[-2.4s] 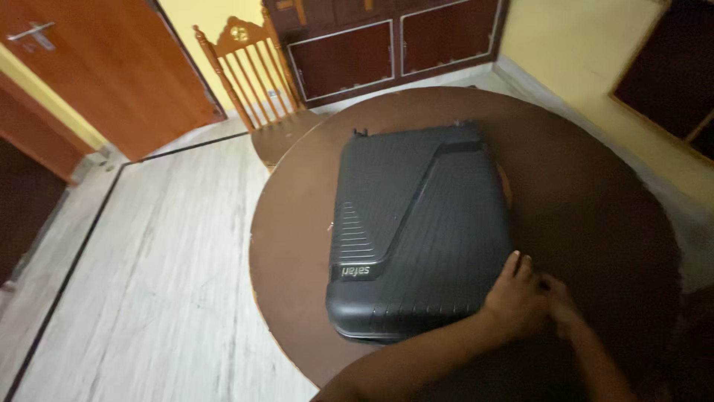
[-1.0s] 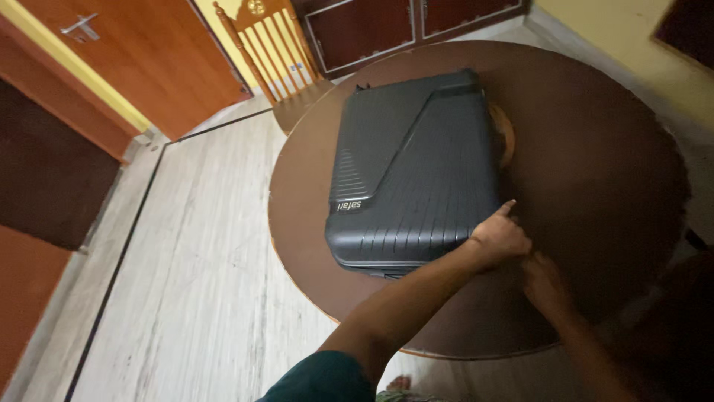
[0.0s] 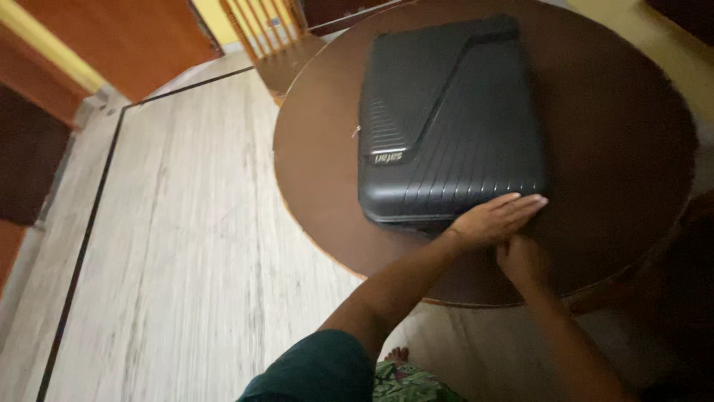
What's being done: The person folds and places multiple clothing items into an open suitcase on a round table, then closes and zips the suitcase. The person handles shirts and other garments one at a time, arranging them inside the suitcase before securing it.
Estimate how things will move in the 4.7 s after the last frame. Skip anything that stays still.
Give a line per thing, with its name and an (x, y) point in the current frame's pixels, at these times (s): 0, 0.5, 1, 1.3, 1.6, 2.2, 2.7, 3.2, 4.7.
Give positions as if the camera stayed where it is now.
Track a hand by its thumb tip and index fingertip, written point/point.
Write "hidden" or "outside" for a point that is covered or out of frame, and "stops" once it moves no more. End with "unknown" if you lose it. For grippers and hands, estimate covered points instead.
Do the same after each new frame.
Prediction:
black hard-shell suitcase: (452, 123) (443, 122) (419, 131) (419, 130) (419, 134) (405, 133) (403, 134) (402, 140) (422, 154)
left hand: (509, 226)/(532, 207) (422, 230)/(437, 214) (383, 242)/(399, 224) (371, 241)/(387, 225) (352, 240)/(370, 226) (328, 225)/(342, 218) (330, 205)/(339, 204) (328, 210)/(336, 211) (355, 202)/(362, 205)
right hand: (495, 240)/(503, 242) (444, 232)/(451, 231) (386, 241)/(395, 238) (375, 240)/(385, 237) (362, 238)/(374, 235) (357, 238)/(370, 238) (351, 244)/(364, 246) (346, 249)/(359, 253) (352, 216)/(361, 227)

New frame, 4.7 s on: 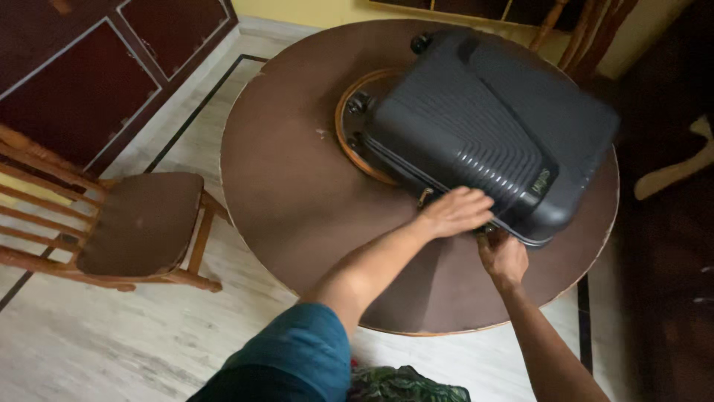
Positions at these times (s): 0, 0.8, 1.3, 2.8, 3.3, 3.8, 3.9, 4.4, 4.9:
black hard-shell suitcase: (491, 132) (492, 127) (498, 136) (498, 133) (495, 119) (489, 112) (484, 112) (494, 109) (507, 101)
left hand: (476, 219)/(487, 214) (435, 190)/(439, 190) (437, 187)/(438, 188) (466, 181)/(476, 135) (449, 149)/(473, 104) (430, 105)/(422, 79) (433, 99)/(421, 84) (471, 119)/(439, 78) (470, 101)/(453, 69)
right hand: (479, 233)/(489, 234) (439, 202)/(448, 205) (435, 198)/(447, 196) (548, 166)/(577, 157) (519, 159)/(554, 155) (463, 136)/(510, 135) (485, 137)/(518, 142) (508, 141)/(556, 143) (441, 139)/(487, 110)

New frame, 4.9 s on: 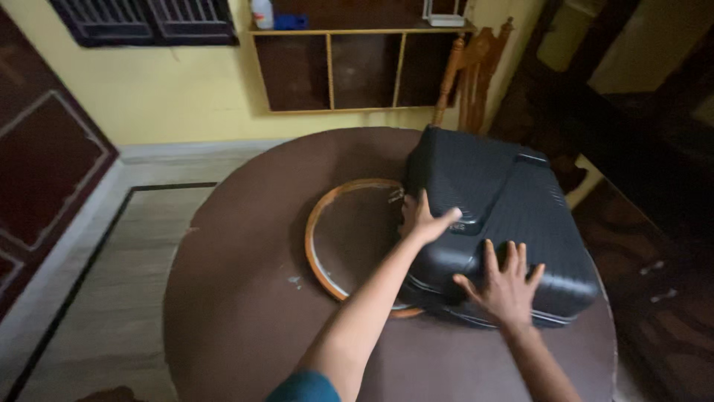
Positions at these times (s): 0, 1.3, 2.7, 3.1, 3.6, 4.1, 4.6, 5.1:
black hard-shell suitcase: (496, 223) (518, 225) (509, 232) (497, 220) (464, 207) (469, 205) (425, 237) (425, 237)
left hand: (451, 222)/(420, 192) (457, 216)/(439, 192) (439, 216)/(410, 202) (420, 201)/(399, 201) (383, 189)/(373, 190) (422, 194)/(410, 178) (406, 246)/(395, 229) (311, 295)/(298, 275)
right hand: (454, 277)/(489, 240) (480, 258)/(513, 227) (564, 239)/(583, 231) (549, 226)/(552, 242) (513, 218)/(535, 232) (480, 218)/(501, 203) (415, 250)/(429, 226) (320, 292)/(321, 261)

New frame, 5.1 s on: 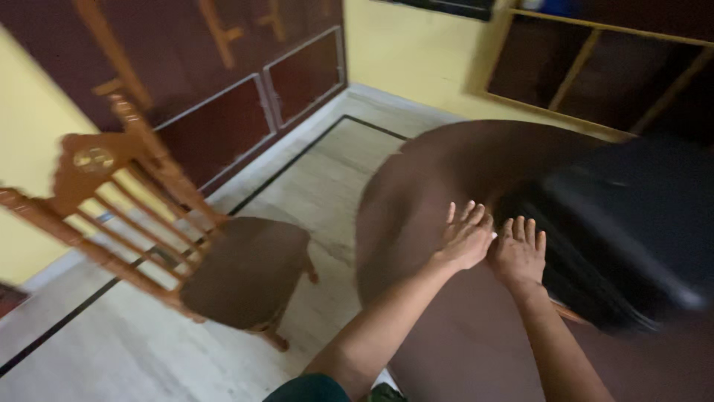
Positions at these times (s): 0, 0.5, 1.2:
left hand: (493, 235)/(488, 214) (386, 215)/(382, 200) (315, 164)/(310, 156)
right hand: (497, 239)/(512, 216) (395, 217)/(408, 197) (323, 169)/(330, 153)

